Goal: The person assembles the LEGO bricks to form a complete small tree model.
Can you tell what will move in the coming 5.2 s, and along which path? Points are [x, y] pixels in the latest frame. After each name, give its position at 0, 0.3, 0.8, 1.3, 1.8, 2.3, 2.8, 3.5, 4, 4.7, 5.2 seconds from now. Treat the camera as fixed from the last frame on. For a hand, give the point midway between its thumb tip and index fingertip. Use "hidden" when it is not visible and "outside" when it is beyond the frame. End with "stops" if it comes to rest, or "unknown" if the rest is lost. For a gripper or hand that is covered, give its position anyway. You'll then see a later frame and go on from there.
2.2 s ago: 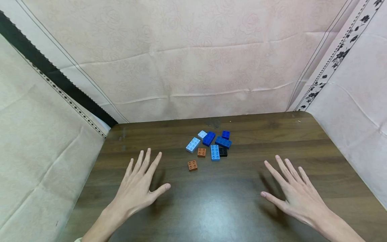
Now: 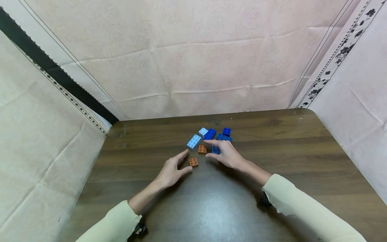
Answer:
orange square brick: [193, 162] [193, 162] [194, 161] [192, 159] [194, 155] [201, 162] [207, 165] [209, 165] stops
orange square brick: [203, 149] [203, 149] [202, 149] [203, 150] [207, 159] [210, 167] [210, 169] stops
left hand: [189, 158] [191, 158] [193, 159] [192, 157] [194, 154] [200, 161] [206, 164] stops
right hand: [204, 148] [201, 147] [200, 148] [201, 149] [205, 158] [208, 166] stops

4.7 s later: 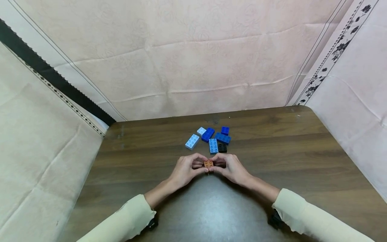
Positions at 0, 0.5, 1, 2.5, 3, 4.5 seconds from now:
black square brick: [222, 148] [222, 148] [222, 148] [223, 149] [220, 149] [208, 162]
right hand: [208, 166] [208, 165] [213, 157] [220, 148] [218, 149] [206, 162]

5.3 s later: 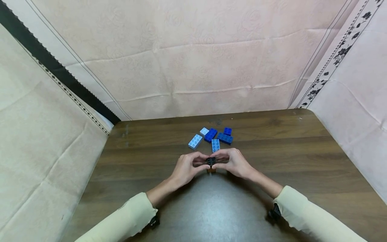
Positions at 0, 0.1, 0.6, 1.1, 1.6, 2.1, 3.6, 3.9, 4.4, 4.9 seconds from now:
long pale blue brick: [195, 141] [195, 141] [195, 141] [195, 141] [195, 141] [196, 141] [201, 160] stops
left hand: [208, 162] [208, 163] [208, 163] [200, 146] [195, 138] [196, 140] [205, 160] [207, 161] stops

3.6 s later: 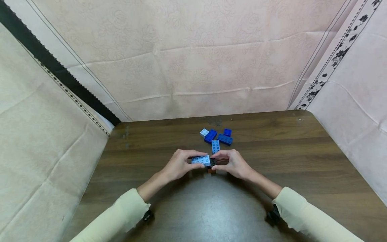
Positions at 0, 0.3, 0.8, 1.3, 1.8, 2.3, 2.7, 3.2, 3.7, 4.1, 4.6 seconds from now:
long sky blue brick: [216, 147] [216, 147] [216, 147] [216, 147] [216, 147] [216, 147] [216, 147] [216, 147] [215, 146] [218, 150] [221, 153]
right hand: [210, 163] [210, 163] [210, 163] [210, 163] [210, 163] [216, 153] [218, 146] [214, 146] [214, 147] [215, 149] [216, 152]

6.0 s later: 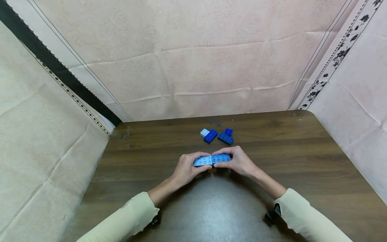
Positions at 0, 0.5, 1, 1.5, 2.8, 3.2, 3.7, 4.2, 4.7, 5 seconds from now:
left hand: [210, 161] [210, 161] [210, 161] [210, 161] [205, 159] [199, 137] [204, 136] [208, 136] [208, 136] [204, 137]

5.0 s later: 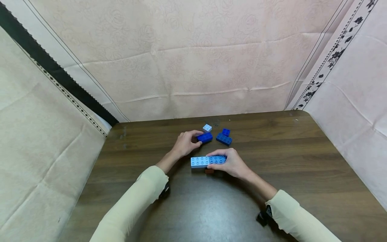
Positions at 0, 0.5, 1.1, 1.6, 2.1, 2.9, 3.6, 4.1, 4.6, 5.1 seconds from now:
long royal blue brick: [204, 138] [200, 142] [202, 156] stops
left hand: [202, 138] [197, 143] [199, 156] [200, 159] stops

